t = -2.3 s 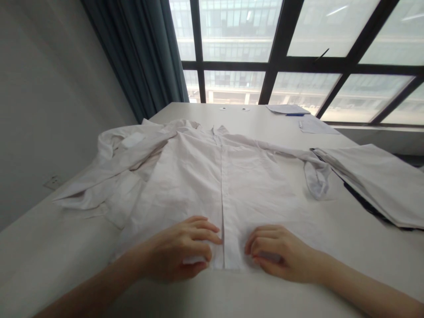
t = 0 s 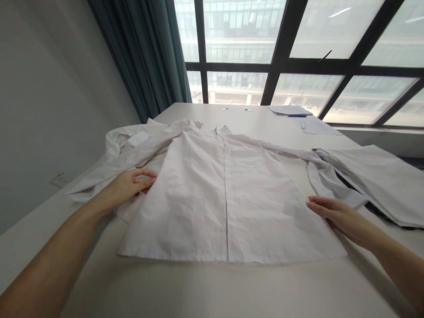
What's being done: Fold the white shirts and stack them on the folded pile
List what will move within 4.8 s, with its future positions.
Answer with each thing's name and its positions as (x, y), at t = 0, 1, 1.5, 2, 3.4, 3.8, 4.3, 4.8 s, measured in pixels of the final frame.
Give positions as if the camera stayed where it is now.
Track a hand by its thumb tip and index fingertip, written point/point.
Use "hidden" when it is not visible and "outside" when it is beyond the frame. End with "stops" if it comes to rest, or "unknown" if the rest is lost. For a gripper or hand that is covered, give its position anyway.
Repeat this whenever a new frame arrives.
left hand: (159, 182)/(156, 180) (160, 192)/(158, 190) unknown
right hand: (304, 203)/(302, 208) (305, 201)/(305, 201) (308, 213)/(306, 211) (311, 216)/(309, 210) (274, 281)/(253, 251) (274, 280)/(252, 249) (278, 256)/(267, 253) (277, 263)/(269, 261)

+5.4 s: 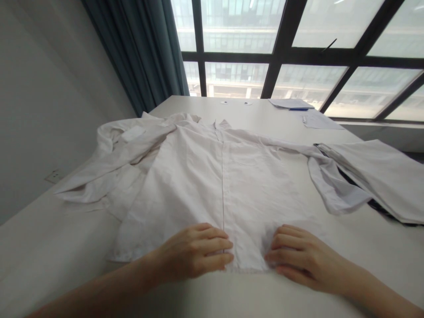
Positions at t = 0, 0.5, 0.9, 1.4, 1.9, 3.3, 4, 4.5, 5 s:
left hand: (227, 266)/(231, 259) (221, 264)/(227, 262) (218, 261)/(221, 257) (150, 169)/(149, 164) (147, 166)/(148, 158) (190, 198)/(195, 191) (218, 269)/(218, 253) (218, 269)/(218, 272) unknown
right hand: (276, 269)/(267, 265) (276, 260)/(265, 255) (304, 204)/(295, 197) (302, 197)/(299, 190) (303, 197)/(301, 190) (293, 210)/(281, 201) (246, 274)/(244, 262) (250, 260)/(246, 265) (246, 254)/(240, 252)

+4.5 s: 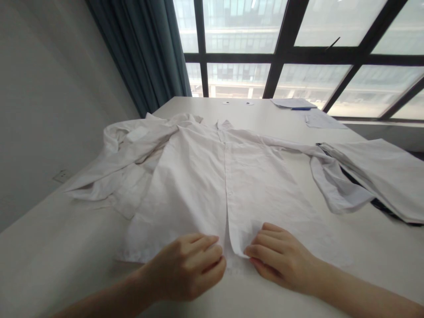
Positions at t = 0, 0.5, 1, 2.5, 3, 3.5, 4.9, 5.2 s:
white button-up shirt: (226, 179) (225, 178) (226, 178) (227, 182) (223, 186) (223, 186) (236, 187) (236, 183)
right hand: (252, 256)/(248, 261) (248, 250)/(242, 249) (245, 257)/(232, 227) (311, 176)/(310, 166) (345, 178)/(340, 182) (369, 148)/(359, 150) (287, 143)/(289, 141) (271, 152)/(266, 149)

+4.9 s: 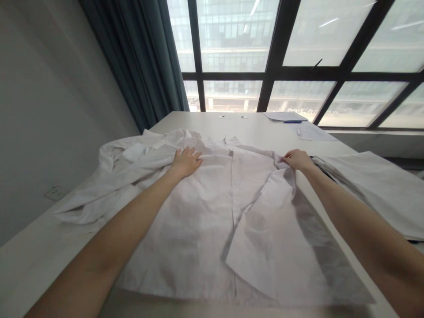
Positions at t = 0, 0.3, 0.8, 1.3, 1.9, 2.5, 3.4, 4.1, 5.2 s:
white button-up shirt: (232, 203) (231, 200) (231, 200) (231, 199) (231, 198) (232, 195) (231, 196) (231, 196) (232, 191)
left hand: (200, 158)/(200, 154) (200, 162)/(202, 156) (195, 178)/(198, 168) (181, 157)/(178, 148) (189, 144)/(184, 141) (195, 129)/(195, 127) (217, 152)/(214, 146) (231, 165)/(228, 156) (222, 153)/(221, 147)
right hand: (280, 157)/(282, 154) (265, 166)/(260, 163) (259, 195)/(251, 192) (326, 179)/(333, 187) (264, 148)/(264, 148) (275, 142)/(276, 141) (254, 152)/(254, 149) (242, 164)/(240, 158) (243, 144)/(245, 139)

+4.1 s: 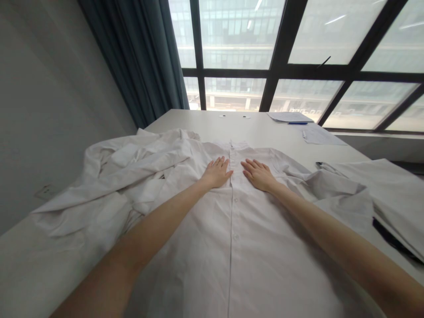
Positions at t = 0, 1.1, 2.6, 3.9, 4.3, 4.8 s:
left hand: (232, 170)/(229, 160) (223, 156)/(222, 150) (224, 155)/(222, 155) (216, 155)/(219, 147) (215, 154)/(216, 146) (228, 161)/(229, 154)
right hand: (244, 170)/(242, 163) (246, 148)/(248, 142) (254, 154)/(245, 150) (250, 151)/(251, 146) (253, 151)/(251, 145) (237, 158)/(235, 151)

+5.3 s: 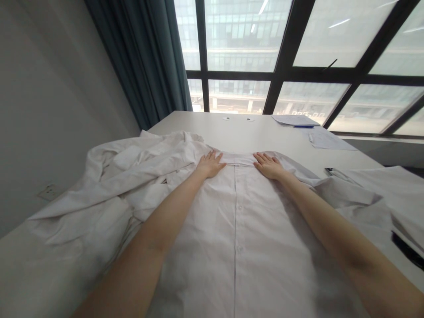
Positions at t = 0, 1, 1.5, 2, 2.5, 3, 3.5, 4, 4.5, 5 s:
white button-up shirt: (236, 209) (235, 210) (236, 211) (237, 214) (237, 221) (239, 231) (240, 232) (241, 238) (241, 235) (240, 233)
left hand: (226, 163)/(222, 154) (206, 165)/(209, 156) (216, 164)/(213, 156) (220, 166)/(215, 157) (214, 224)/(217, 202) (202, 293)/(217, 259) outside outside outside outside
right hand: (255, 162)/(254, 155) (204, 288)/(184, 265) (261, 172)/(259, 163) (267, 171)/(264, 164) (279, 204)/(273, 190) (297, 305)/(270, 278) outside outside outside outside/(266, 290)

